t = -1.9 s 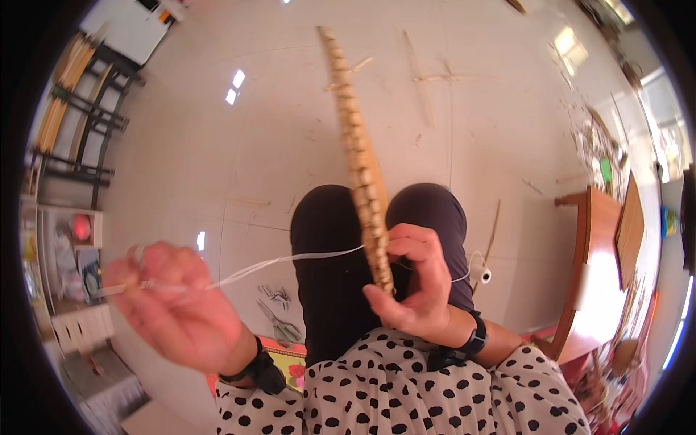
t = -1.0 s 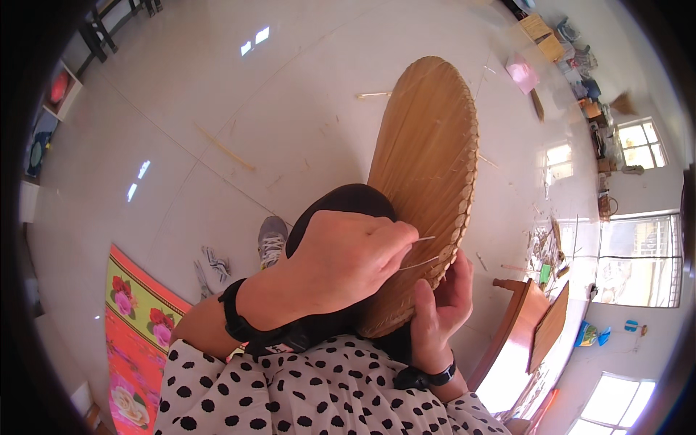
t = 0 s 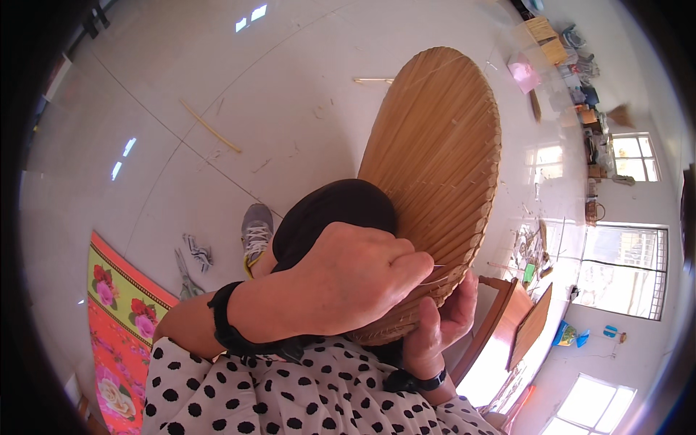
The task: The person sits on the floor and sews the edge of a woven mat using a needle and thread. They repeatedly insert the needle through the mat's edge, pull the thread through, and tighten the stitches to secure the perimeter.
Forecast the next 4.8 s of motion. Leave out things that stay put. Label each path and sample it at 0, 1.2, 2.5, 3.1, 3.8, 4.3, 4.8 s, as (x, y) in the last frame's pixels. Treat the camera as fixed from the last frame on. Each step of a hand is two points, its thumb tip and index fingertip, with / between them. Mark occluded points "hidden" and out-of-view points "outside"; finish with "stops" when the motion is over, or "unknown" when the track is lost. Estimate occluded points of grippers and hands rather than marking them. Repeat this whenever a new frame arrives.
round woven straw mat: (431, 183) (428, 179) (430, 180) (428, 179) (432, 185) (429, 195) (416, 195)
metal sewing needle: (438, 266) (404, 253) (375, 250) (375, 246) (399, 258) hidden hidden
white sewing thread: (433, 283) (388, 277) (362, 281) (362, 277) (392, 280) hidden hidden
left hand: (403, 273)/(419, 267) (378, 247)/(400, 244) (363, 243)/(371, 241) (362, 244)/(364, 240) (385, 253)/(400, 235) (394, 224)/(377, 203) (403, 178)/(408, 151)
right hand: (417, 303)/(462, 265) (381, 291)/(427, 251) (364, 293)/(416, 247) (362, 296)/(413, 245) (367, 291)/(419, 249) (367, 288)/(401, 249) (385, 280)/(413, 249)

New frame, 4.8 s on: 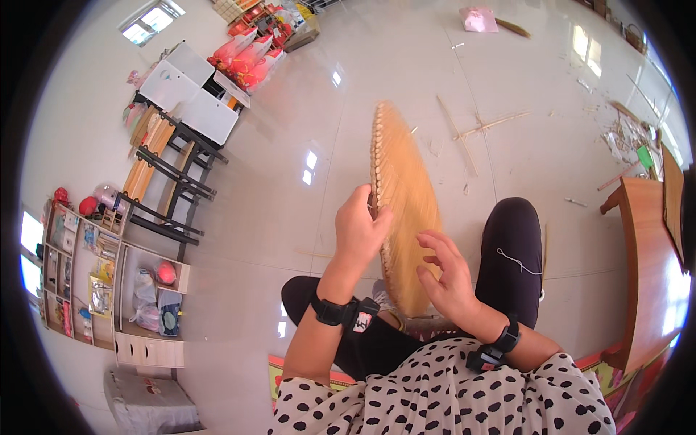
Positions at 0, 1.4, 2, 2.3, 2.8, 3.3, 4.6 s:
round woven straw mat: (405, 207) (379, 235) (366, 224) (379, 218) (383, 208) (389, 203) (397, 204)
metal sewing needle: hidden (386, 231) (421, 218) (427, 223) (417, 220) (426, 214) (415, 235)
left hand: (384, 206)/(378, 192) (372, 219)/(356, 184) (413, 222)/(405, 217) (419, 225)/(411, 221) (408, 222)/(402, 219) (415, 218)/(412, 212) (407, 239)/(408, 235)
right hand: (422, 268)/(420, 237) (403, 232)/(411, 221) (428, 226)/(438, 221) (428, 234)/(437, 228) (427, 225)/(441, 226) (426, 218)/(441, 226) (427, 223)/(441, 234)

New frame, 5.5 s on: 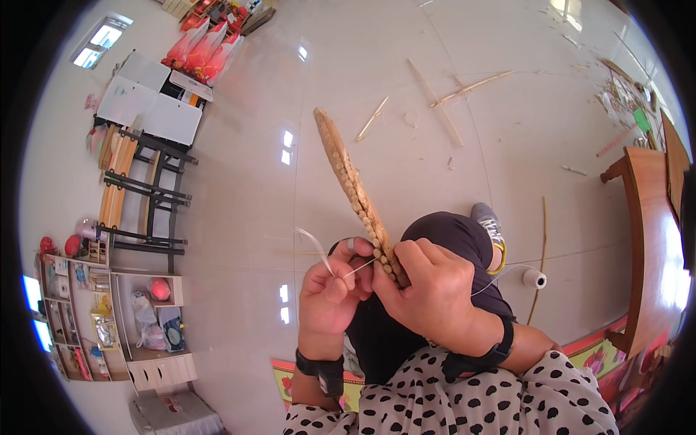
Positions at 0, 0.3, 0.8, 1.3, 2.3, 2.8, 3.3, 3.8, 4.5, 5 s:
metal sewing needle: (339, 278) (350, 272) (371, 265) (369, 253) (334, 274) hidden hidden hidden (270, 328) (257, 330)
white sewing thread: (348, 272) (337, 265) (352, 257) (351, 251) (352, 258) (346, 243) (409, 290) (406, 279) (326, 304) (300, 303)
left hand: (338, 279)/(352, 282) (345, 273)/(359, 277) (364, 265)/(378, 271) (367, 262)/(378, 267) (330, 276)/(337, 253) (307, 247)/(326, 235) (391, 284)/(392, 267) (398, 293)/(399, 286) (269, 332)/(277, 318) (244, 329)/(243, 328)
right hand: (386, 262)/(402, 263) (393, 262)/(412, 269) (407, 251)/(428, 249) (409, 224)/(428, 239) (406, 256)/(393, 255) (411, 257)/(404, 258) (411, 263)/(402, 262) (413, 261)/(398, 263) (403, 270)/(390, 270) (429, 241)/(427, 232)

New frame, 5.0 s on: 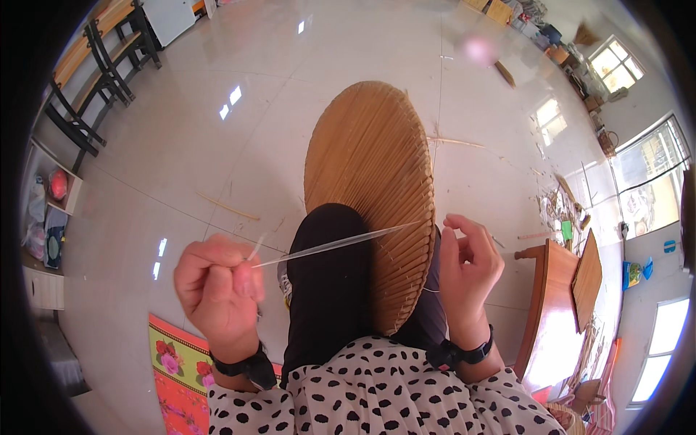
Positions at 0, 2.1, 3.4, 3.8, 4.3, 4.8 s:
metal sewing needle: (250, 266) hidden (413, 236) (413, 236) (405, 236) (399, 234)
white sewing thread: (337, 244) (355, 285) (416, 242) (413, 245) (398, 247) (389, 250)
left hand: (223, 261)/(232, 257) (197, 320)/(200, 306) (383, 251)/(399, 236) (380, 248)/(399, 235) (376, 244)/(393, 229) (368, 246)/(396, 230)
right hand: (441, 232)/(443, 224) (399, 233)/(414, 223) (418, 249)/(432, 239) (415, 249)/(430, 236) (402, 247)/(422, 226) (389, 261)/(415, 230)

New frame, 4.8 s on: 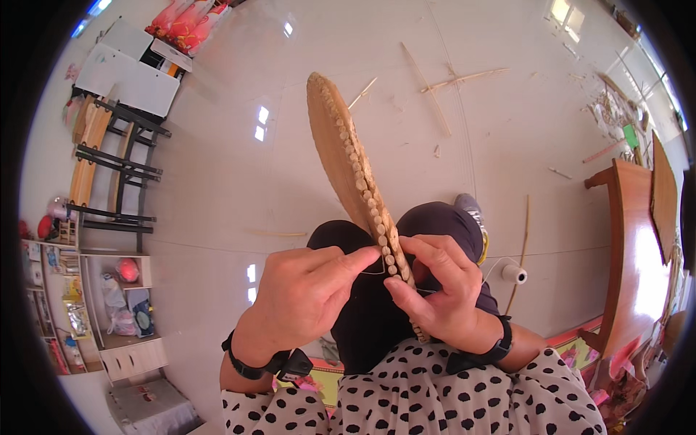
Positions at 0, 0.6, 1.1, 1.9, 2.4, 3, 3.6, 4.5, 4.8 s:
metal sewing needle: (382, 251) (373, 256) (358, 256) (357, 261) (357, 260) (360, 260) (372, 252) (380, 253) hidden
white sewing thread: (373, 273) (382, 259) (370, 257) hidden hidden (364, 261) hidden hidden (384, 260)
left hand: (350, 273)/(372, 251) (349, 259)/(361, 252) (339, 259)/(349, 254) (346, 259)/(352, 257) (349, 262)/(350, 256) (353, 268)/(352, 249) (362, 257)/(364, 250) (373, 253)/(364, 247) (343, 222)/(358, 202)
right hand: (385, 279)/(403, 239) (383, 285)/(404, 252) (372, 290)/(394, 258) (377, 288)/(396, 262) (378, 287)/(396, 262) (383, 285)/(403, 262) (387, 279)/(407, 256) (382, 282)/(403, 257) (384, 270)/(403, 249)

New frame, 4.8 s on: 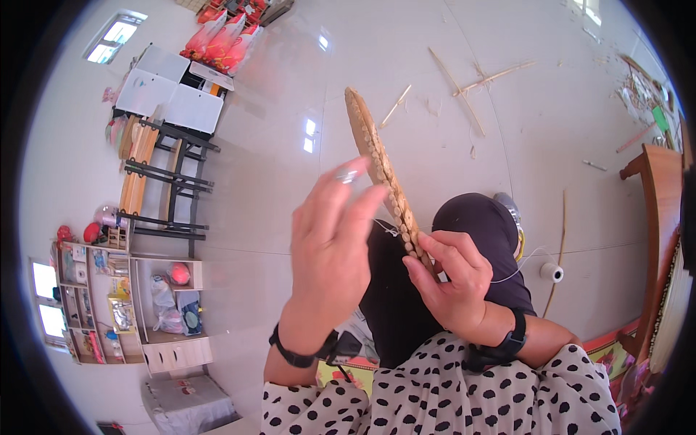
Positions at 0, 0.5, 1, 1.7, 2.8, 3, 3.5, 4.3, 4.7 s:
round woven straw mat: (389, 187) (359, 245) (367, 255) (404, 235) (455, 233) (439, 224) (415, 218) (401, 221) (402, 221)
metal sewing needle: hidden hidden hidden hidden (445, 268) (444, 261) (393, 260) stops
white sewing thread: (387, 228) (387, 228) (387, 228) (387, 228) hidden hidden hidden (449, 252) (449, 257)
left hand: (365, 215)/(375, 197) (346, 229)/(357, 227) (353, 239)/(352, 232) (381, 231)/(365, 221) (447, 270)/(455, 254) (446, 251)/(456, 244) (377, 234)/(388, 237) (387, 254)/(384, 248) (396, 255)/(387, 267)
right hand: (407, 259)/(420, 238) (394, 276)/(392, 252) (412, 254)/(391, 240) (415, 201)/(406, 177) (459, 252)/(486, 230) (457, 248)/(482, 231) (455, 239)/(471, 226) (454, 262)/(465, 260) (427, 259)/(444, 268)

